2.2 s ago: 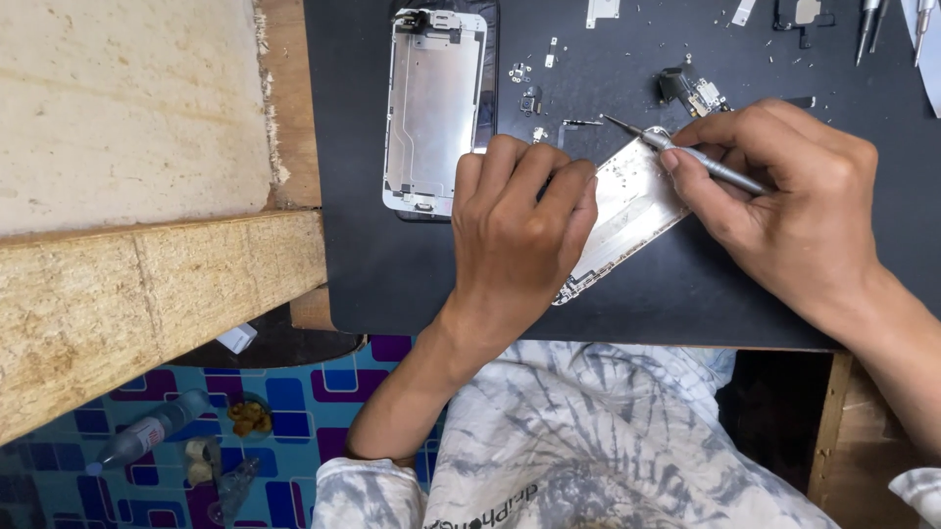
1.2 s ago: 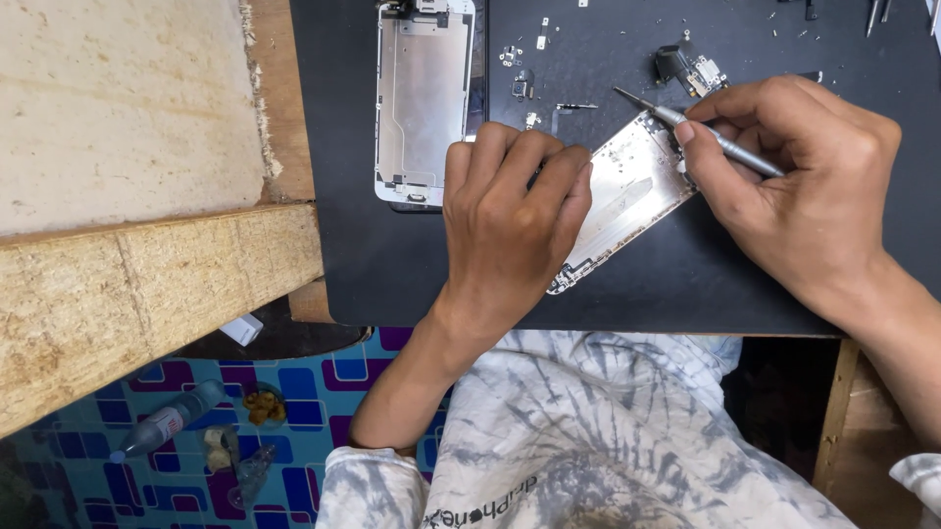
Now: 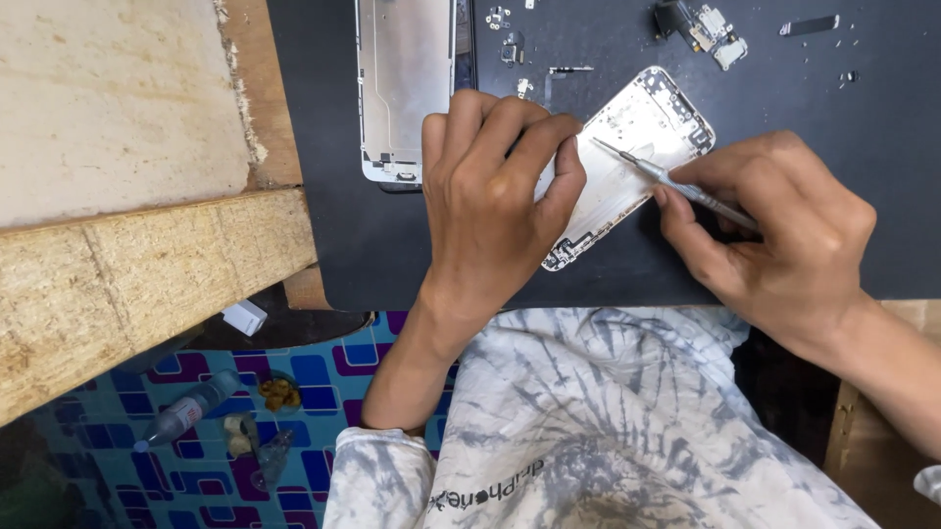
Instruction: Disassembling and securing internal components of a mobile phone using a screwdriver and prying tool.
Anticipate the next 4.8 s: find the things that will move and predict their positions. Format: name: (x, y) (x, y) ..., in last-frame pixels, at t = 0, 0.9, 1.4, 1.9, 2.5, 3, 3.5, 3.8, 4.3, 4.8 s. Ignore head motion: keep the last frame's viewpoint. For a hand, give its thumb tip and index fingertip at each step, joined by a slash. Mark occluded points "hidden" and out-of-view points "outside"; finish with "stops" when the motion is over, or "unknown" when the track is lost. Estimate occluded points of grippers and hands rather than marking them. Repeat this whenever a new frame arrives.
silver screwdriver with red cap: (694, 193) (683, 193) (678, 197) (673, 190) (672, 194) (676, 195) (821, 89) (775, 63) (646, 52) (631, 49)
silver phone rear housing: (613, 169) (615, 171) (615, 169) (614, 171) (611, 172) (612, 175) (597, 179) (596, 178) (599, 182) (603, 181)
left hand: (566, 136)/(577, 121) (569, 139)/(577, 129) (569, 139)/(576, 129) (568, 141)/(575, 131) (563, 142)/(570, 132) (563, 144)/(570, 130) (521, 175)/(521, 159) (502, 182)/(501, 168) (516, 163)/(512, 149) (520, 162)/(513, 152)
right hand: (669, 187)/(688, 170) (655, 184)/(672, 174) (651, 181)/(666, 171) (651, 169)/(666, 176) (632, 172)/(661, 168) (637, 173)/(660, 172) (842, 100)/(853, 73) (731, 78)/(743, 58) (625, 75)/(627, 52) (613, 63)/(616, 46)

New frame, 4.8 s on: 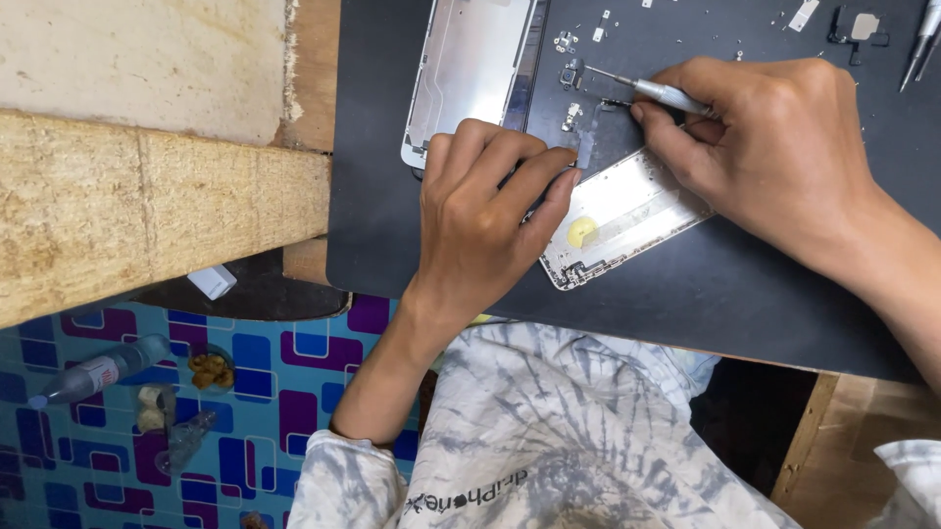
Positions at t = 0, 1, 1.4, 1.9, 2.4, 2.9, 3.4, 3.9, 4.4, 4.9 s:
silver screwdriver with red cap: (676, 98) (696, 102) (707, 107) (732, 135) (661, 180) (644, 172) (642, 168) (650, 162) (631, 169) (620, 166)
black flex cable: (591, 126) (599, 126) (608, 136) (615, 163) (580, 218) (571, 218) (573, 215) (572, 213) (562, 224) (560, 222)
left hand: (571, 169)/(571, 158) (567, 173)/(570, 158) (566, 173)/(570, 158) (559, 168)/(568, 151) (541, 213)/(545, 203) (529, 233)/(530, 227) (545, 248)/(548, 244) (501, 227)/(513, 222) (504, 219)/(519, 217) (507, 222)/(519, 217)
right hand: (658, 107)/(664, 93) (665, 113)/(679, 105) (672, 118)/(681, 107) (680, 145)/(690, 134) (629, 204)/(632, 180) (624, 191)/(624, 171) (621, 182)/(622, 162) (631, 173)/(625, 160) (608, 180)/(599, 165) (597, 177)/(601, 159)

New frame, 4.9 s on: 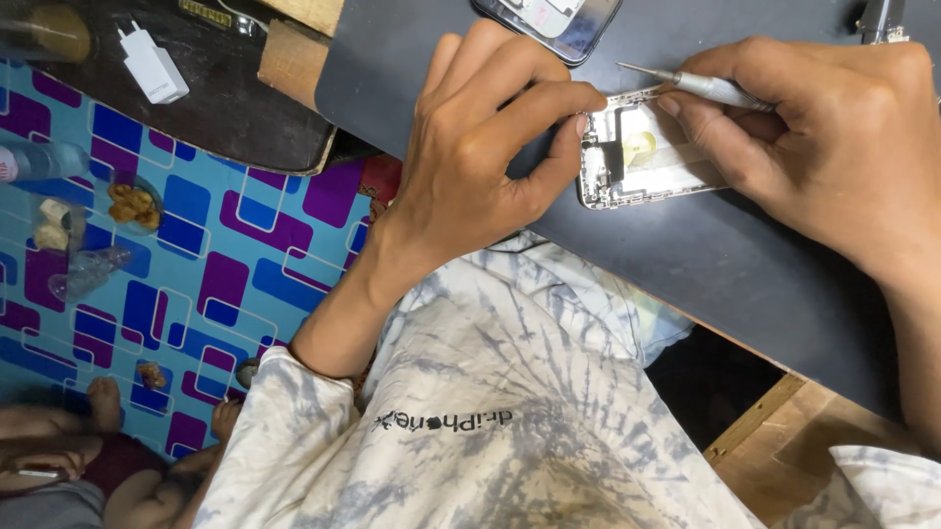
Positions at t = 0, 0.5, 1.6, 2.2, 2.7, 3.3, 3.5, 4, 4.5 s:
silver screwdriver with red cap: (716, 91) (710, 92) (706, 99) (706, 100) (696, 101) (683, 110) (677, 111) (663, 119) (675, 111)
left hand: (580, 111)/(604, 104) (585, 156)/(594, 149) (590, 160)/(600, 150) (595, 173)/(598, 152) (597, 175)/(593, 148) (587, 170)/(592, 151) stops
right hand: (682, 98)/(697, 76) (676, 98)/(697, 78) (680, 101)/(694, 87) (678, 101)/(694, 84) (675, 104)/(685, 90) (687, 120)/(676, 93) (689, 122)/(682, 92) (672, 127)/(689, 100) (678, 116)/(669, 92)

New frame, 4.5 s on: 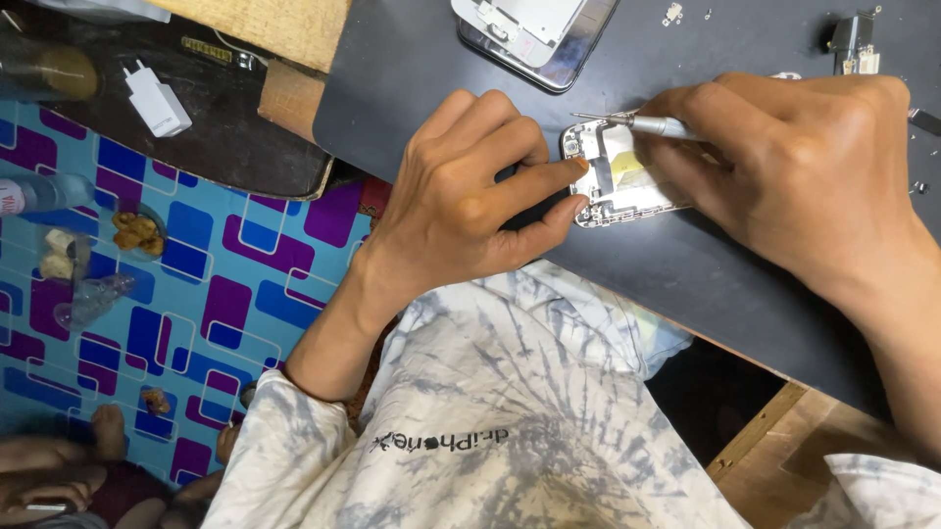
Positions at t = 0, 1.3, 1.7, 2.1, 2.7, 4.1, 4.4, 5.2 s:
silver screwdriver with red cap: (665, 128) (747, 100) (915, 121) (890, 117) (821, 138) (791, 135) stops
silver phone rear housing: (669, 162) (674, 162) (683, 169) (688, 167) (682, 167) stops
black flex cable: (601, 157) (606, 161) (605, 192) (609, 194) (609, 191) (606, 173) stops
left hand: (583, 187)/(589, 169) (586, 188)/(589, 173) (606, 163)/(612, 155) (614, 155)/(627, 138) (615, 155)/(618, 145) (601, 129)/(608, 128) (601, 136)/(616, 132) (618, 174)/(612, 150)
right hand: (668, 133)/(658, 111) (708, 115)/(707, 89) (874, 199)/(873, 48) (830, 122)/(814, 89) (751, 136)/(749, 123) (734, 133)/(736, 118) (729, 135)/(733, 117) (718, 140)/(722, 121)

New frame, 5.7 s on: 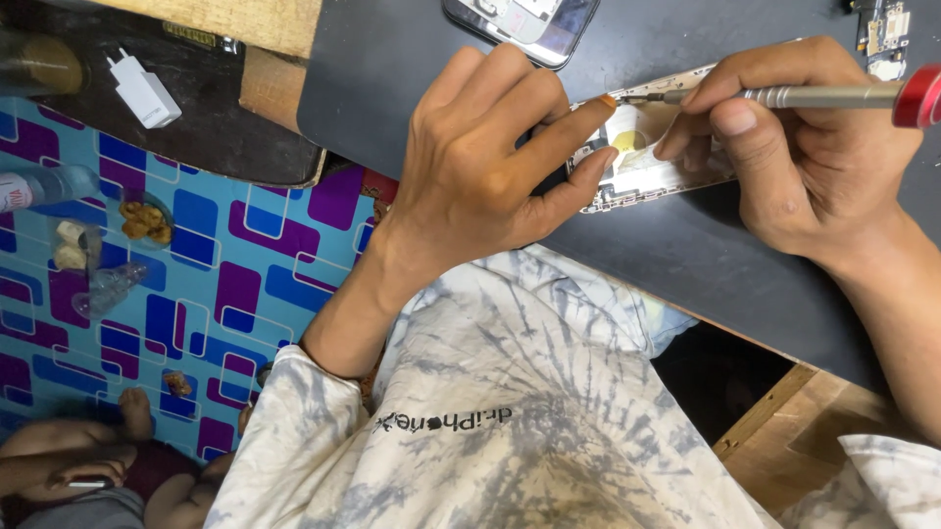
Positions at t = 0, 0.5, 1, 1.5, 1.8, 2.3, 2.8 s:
silver screwdriver with red cap: (797, 97) (838, 85) (702, 113) (695, 124) (695, 140) (686, 148) (677, 158)
left hand: (610, 136)/(616, 103) (612, 136)/(608, 111) (612, 138)/(607, 113) (591, 116)/(603, 97) (586, 108)/(600, 95) (589, 103)/(597, 92) (597, 95)/(592, 97)
right hand: (722, 105)/(726, 81) (895, 88)/(834, 70) (685, 112)/(675, 79) (672, 111)/(677, 93) (687, 110)/(676, 92) (658, 105)/(665, 92) (664, 108)/(657, 99)

